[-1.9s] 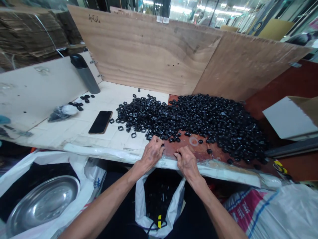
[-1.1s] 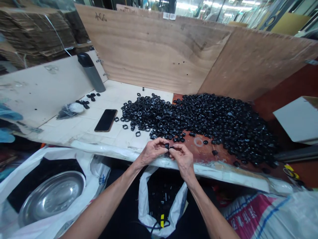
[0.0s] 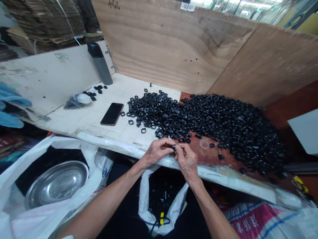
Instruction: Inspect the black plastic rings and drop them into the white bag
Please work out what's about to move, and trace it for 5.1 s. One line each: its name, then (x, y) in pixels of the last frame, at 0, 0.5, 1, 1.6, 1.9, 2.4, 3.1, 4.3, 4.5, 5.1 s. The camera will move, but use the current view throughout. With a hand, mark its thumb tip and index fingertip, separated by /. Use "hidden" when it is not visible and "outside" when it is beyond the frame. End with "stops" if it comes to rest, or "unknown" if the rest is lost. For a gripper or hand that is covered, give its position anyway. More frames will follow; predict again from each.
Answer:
black plastic ring: (173, 147) (173, 146) (173, 146) (171, 145) (172, 145) (172, 146) (174, 146) (174, 148) (175, 148) (173, 160)
left hand: (174, 150)/(175, 145) (174, 150)/(173, 144) (175, 149)/(173, 143) (174, 149)/(173, 143) (173, 149)/(173, 144) (173, 149)/(173, 143) (174, 149)/(174, 145) (174, 151)/(175, 147) (175, 152)/(175, 148) (171, 163)/(174, 160)
right hand: (177, 146)/(175, 149) (176, 147)/(174, 145) (176, 145)/(176, 145) (175, 145)/(175, 142) (176, 144)/(173, 148) (177, 146)/(175, 151) (176, 149)/(175, 147) (176, 146)/(176, 153) (176, 150)/(176, 150) (175, 157)/(175, 162)

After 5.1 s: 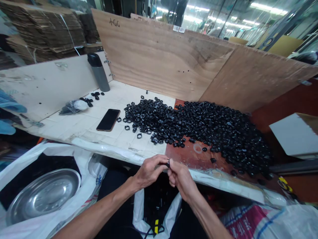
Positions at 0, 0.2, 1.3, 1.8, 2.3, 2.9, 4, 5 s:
black plastic ring: hidden hidden (158, 142) (158, 146) (165, 149) stops
left hand: (165, 166)/(169, 163) (167, 167)/(167, 163) (158, 144)/(160, 143) (158, 149)/(158, 142) (165, 151)/(167, 147) stops
right hand: (169, 160)/(169, 166) (169, 164)/(168, 166) (174, 146)/(175, 142) (175, 151)/(172, 148) (170, 153)/(169, 148) (168, 152)/(166, 149) (168, 151)/(165, 149) (165, 153)/(165, 152)

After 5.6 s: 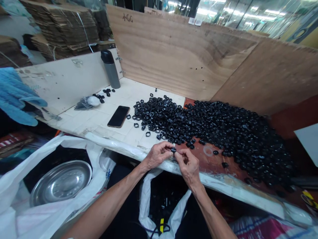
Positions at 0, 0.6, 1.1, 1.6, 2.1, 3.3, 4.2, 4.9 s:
black plastic ring: hidden hidden (171, 140) (171, 141) (174, 146) (174, 147) (174, 146) hidden
left hand: (173, 153)/(175, 148) (173, 155)/(177, 151) (173, 143)/(173, 137) (171, 145)/(172, 139) (173, 148)/(175, 144) (173, 149)/(174, 144) (173, 149)/(174, 145) (172, 150)/(170, 147)
right hand: (177, 154)/(176, 154) (176, 154)/(177, 156) (181, 144)/(180, 140) (180, 144)/(179, 141) (177, 148)/(175, 146) (176, 150)/(176, 148) (177, 150)/(176, 148) (189, 149)/(189, 144)

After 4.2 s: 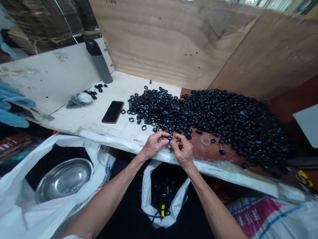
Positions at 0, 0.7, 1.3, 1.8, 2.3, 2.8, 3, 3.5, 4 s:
black plastic ring: hidden (166, 134) (170, 139) (169, 147) (171, 143) (170, 142) (170, 141) stops
left hand: (169, 141)/(170, 136) (168, 141)/(166, 139) (169, 142)/(173, 138) (170, 149)/(173, 147) (171, 147)/(169, 141) (171, 146)/(171, 142) (171, 146)/(170, 141) stops
right hand: (173, 141)/(172, 139) (185, 139)/(186, 134) (183, 139)/(180, 133) (179, 157)/(173, 154) (174, 146)/(174, 143) (172, 144)/(172, 145) (172, 144)/(172, 144) (172, 143)/(172, 140) (170, 140)/(170, 142)

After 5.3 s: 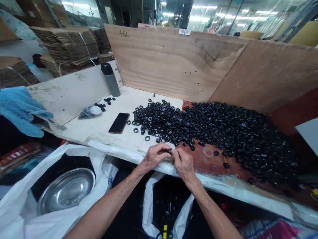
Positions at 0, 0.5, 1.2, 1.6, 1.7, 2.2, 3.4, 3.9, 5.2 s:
black plastic ring: hidden hidden hidden (185, 144) (184, 145) (171, 155) stops
left hand: (171, 156)/(171, 150) (170, 154)/(170, 148) (172, 157)/(172, 153) (175, 151)/(177, 145) (176, 147)/(179, 143) (158, 143)/(157, 137) (171, 156)/(171, 150) (171, 156)/(172, 151) (172, 158)/(173, 152)
right hand: (173, 151)/(171, 156) (174, 154)/(172, 157) (173, 156)/(174, 155) (186, 147)/(185, 142) (185, 146)/(184, 143) (173, 155)/(172, 153) (173, 152)/(172, 157) (175, 152)/(173, 157) (174, 156)/(173, 156)

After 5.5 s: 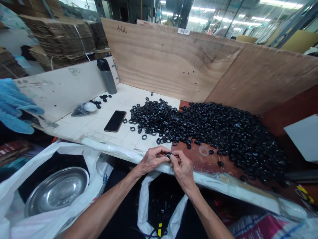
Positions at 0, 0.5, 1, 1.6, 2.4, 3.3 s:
black plastic ring: (169, 155) (169, 169) hidden hidden hidden hidden
black plastic ring: hidden hidden (158, 141) (164, 149) (166, 150) (167, 149)
left hand: (169, 159)/(170, 153) (164, 171)/(170, 167) (157, 144)/(160, 138) (164, 153)/(166, 149) (166, 155)/(167, 147) (166, 152)/(169, 147)
right hand: (171, 155)/(171, 157) (170, 164)/(170, 172) (173, 154)/(170, 153) (173, 151)/(175, 151) (171, 152)/(169, 150) (171, 152)/(171, 148)

